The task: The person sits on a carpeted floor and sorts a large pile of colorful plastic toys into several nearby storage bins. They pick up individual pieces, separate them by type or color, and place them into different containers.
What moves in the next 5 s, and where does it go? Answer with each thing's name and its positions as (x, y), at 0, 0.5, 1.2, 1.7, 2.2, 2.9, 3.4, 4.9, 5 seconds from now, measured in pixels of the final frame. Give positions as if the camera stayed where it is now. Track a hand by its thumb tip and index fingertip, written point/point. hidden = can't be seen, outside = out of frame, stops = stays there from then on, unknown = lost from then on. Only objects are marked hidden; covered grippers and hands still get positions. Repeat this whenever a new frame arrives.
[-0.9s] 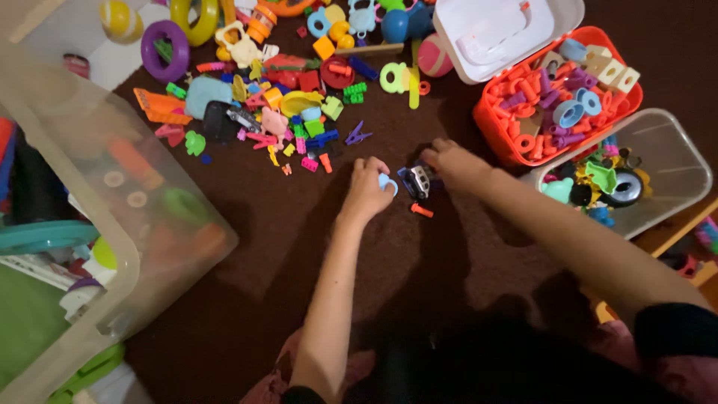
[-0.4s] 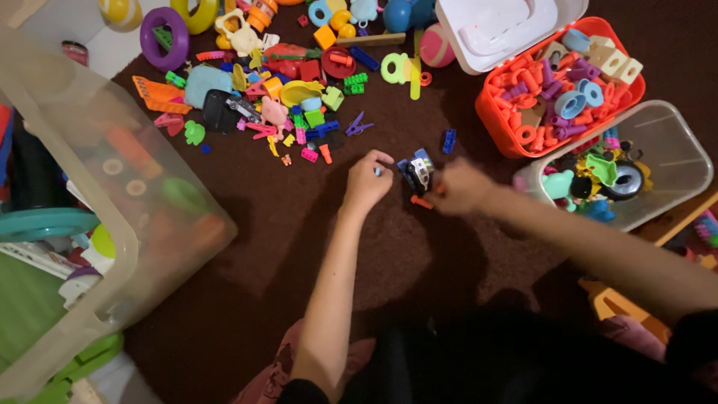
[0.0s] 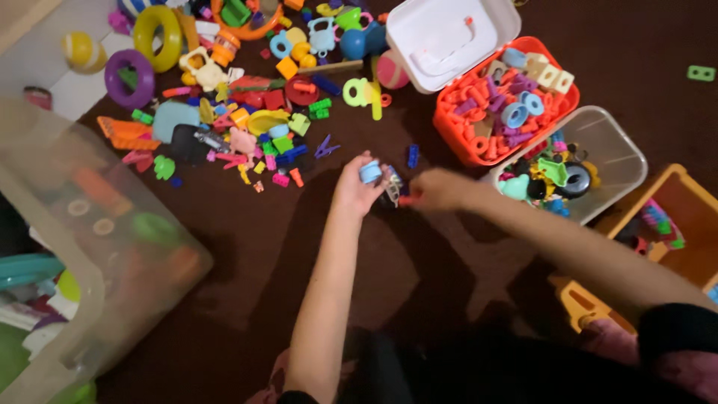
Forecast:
light blue toy wheel: (370, 172) (484, 121) (487, 116) stops
light blue toy wheel: hidden hidden (443, 170) (443, 170) (473, 166) (523, 67) (461, 52) stops
blue and white toy car: (392, 185) (392, 185) (377, 185) (463, 169) (548, 200) stops
pink bear-shaped teether: (242, 141) (242, 141) (242, 141) (242, 141) (242, 141) (242, 141) (242, 141) (379, 209) (389, 205)
yellow toy dish: (267, 120) (267, 120) (267, 120) (267, 120) (267, 120) (267, 120) (267, 120) (345, 163) (343, 169)
black and red toy train: (210, 139) (210, 139) (210, 139) (210, 139) (210, 139) (220, 128) (227, 120) (288, 115) (288, 115)
pink clothespin: (231, 160) (231, 160) (231, 160) (231, 160) (231, 160) hidden hidden (313, 188) (312, 187)
left hand: (368, 156)/(370, 153) (479, 105)/(478, 97) (350, 137)/(354, 128) (433, 153)/(436, 144) (480, 168)/(470, 160) (341, 106)/(340, 99) (243, 114)/(231, 110) (375, 203)/(373, 201) (391, 213)/(386, 214)
right hand: (405, 203)/(421, 198) (500, 88)/(499, 75) (374, 207)/(375, 170) (447, 184)/(457, 163) (549, 155)/(555, 140) (517, 65)/(518, 59) (405, 113)/(405, 106) (398, 150)/(394, 147) (395, 152)/(391, 149)

